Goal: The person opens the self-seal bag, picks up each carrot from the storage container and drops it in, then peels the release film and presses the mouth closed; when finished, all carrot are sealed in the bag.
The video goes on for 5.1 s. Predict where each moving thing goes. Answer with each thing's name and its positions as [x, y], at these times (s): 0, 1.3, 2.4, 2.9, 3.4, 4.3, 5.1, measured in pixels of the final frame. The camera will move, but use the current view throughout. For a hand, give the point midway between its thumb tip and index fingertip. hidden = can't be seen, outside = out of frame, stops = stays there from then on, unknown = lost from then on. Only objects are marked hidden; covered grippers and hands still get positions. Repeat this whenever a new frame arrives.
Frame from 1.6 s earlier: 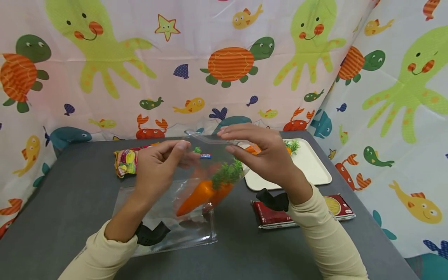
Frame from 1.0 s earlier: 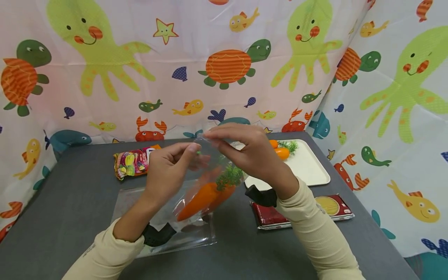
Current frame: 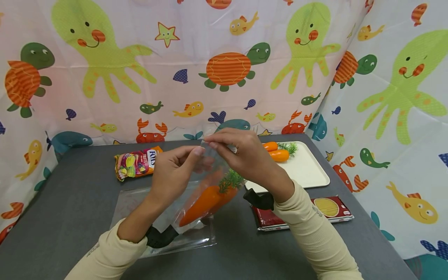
clear self-seal bag with two carrots: [206, 188] [212, 186] [202, 186] [195, 185] [188, 185] [179, 184] [173, 181]
thin clear release film strip: hidden [222, 130] [226, 143] [231, 140] [236, 141] [250, 145] [259, 144]
left hand: [207, 151] [210, 155] [193, 148] [185, 146] [174, 145] [160, 142] [148, 138]
right hand: [210, 144] [227, 124] [231, 139] [242, 135] [251, 136] [271, 143] [287, 140]

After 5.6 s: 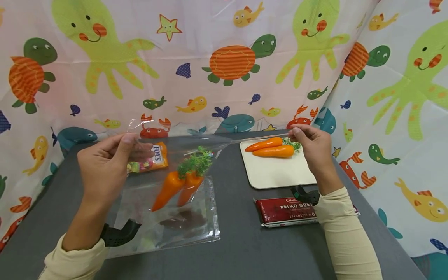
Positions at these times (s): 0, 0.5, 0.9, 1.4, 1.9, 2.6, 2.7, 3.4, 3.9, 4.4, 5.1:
clear self-seal bag with two carrots: [172, 177] [161, 180] [168, 180] [170, 179] [172, 177] [173, 177] [172, 177] [173, 179] [173, 181] [175, 182] [174, 185]
thin clear release film strip: [265, 137] [274, 159] [291, 172] [308, 174] [316, 176] [320, 173] stops
left hand: [142, 136] [141, 137] [145, 137] [147, 136] [149, 136] [150, 137] [150, 137] [156, 139] stops
right hand: [292, 128] [298, 138] [309, 145] [326, 151] [333, 158] [335, 152] [335, 152] [297, 135] [245, 151] [223, 160] [218, 163]

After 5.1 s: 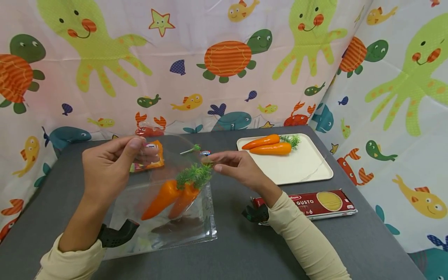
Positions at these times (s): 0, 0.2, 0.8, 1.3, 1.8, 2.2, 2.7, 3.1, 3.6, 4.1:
clear self-seal bag with two carrots: [168, 186] [170, 186] [185, 187] [191, 187] [192, 190] [191, 198] stops
left hand: [149, 142] [146, 142] [148, 145] [153, 152] [152, 161] [151, 164] [150, 171] [148, 171] [153, 167] [174, 175]
right hand: [213, 162] [217, 159] [233, 150] [236, 151] [235, 158] [238, 164] [240, 168] [240, 163] [237, 163] [222, 166]

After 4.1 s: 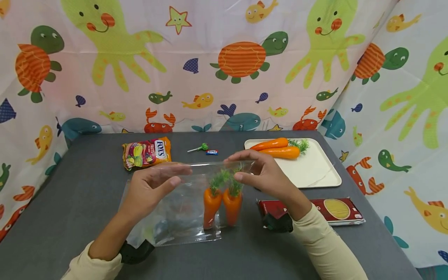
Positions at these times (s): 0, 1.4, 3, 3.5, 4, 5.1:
clear self-seal bag with two carrots: [203, 197] [200, 199] [89, 196] [69, 205] [75, 204] [68, 205]
left hand: [185, 173] [190, 186] [92, 165] [63, 181] [77, 164] [204, 207]
right hand: [233, 167] [226, 194] [128, 188] [116, 197] [152, 188] [213, 195]

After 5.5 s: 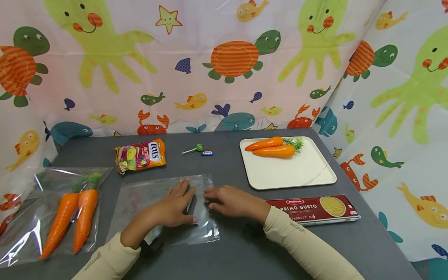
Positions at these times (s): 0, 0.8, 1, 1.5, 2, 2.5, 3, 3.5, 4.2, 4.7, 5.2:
clear self-seal bag: [165, 209] [165, 209] [166, 209] [167, 208] [168, 210] [172, 209] [178, 209] [179, 211] [178, 208] stops
left hand: [199, 201] [202, 203] [201, 202] [199, 201] [199, 200] [200, 195] [202, 192] stops
right hand: [208, 200] [214, 202] [214, 202] [214, 202] [216, 200] [219, 200] [227, 195] [230, 184] [267, 159] [283, 142] [288, 145]

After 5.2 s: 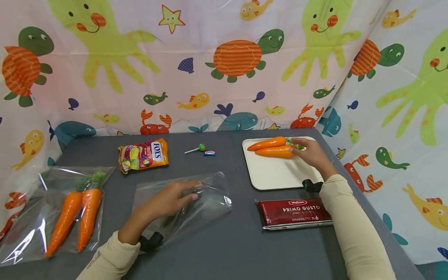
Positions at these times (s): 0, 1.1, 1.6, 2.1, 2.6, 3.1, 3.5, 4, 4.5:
orange toy carrot with green leaves: [280, 152] [277, 157] [275, 158] [265, 165] [264, 160] [257, 166] [246, 177] [233, 187] [219, 196]
left hand: [202, 190] [209, 189] [209, 187] [208, 185] [208, 186] [208, 186] [209, 185] [212, 186] unknown
right hand: [291, 145] [287, 157] [285, 159] [274, 165] [275, 161] [268, 166] [256, 174] [242, 183] [228, 193]

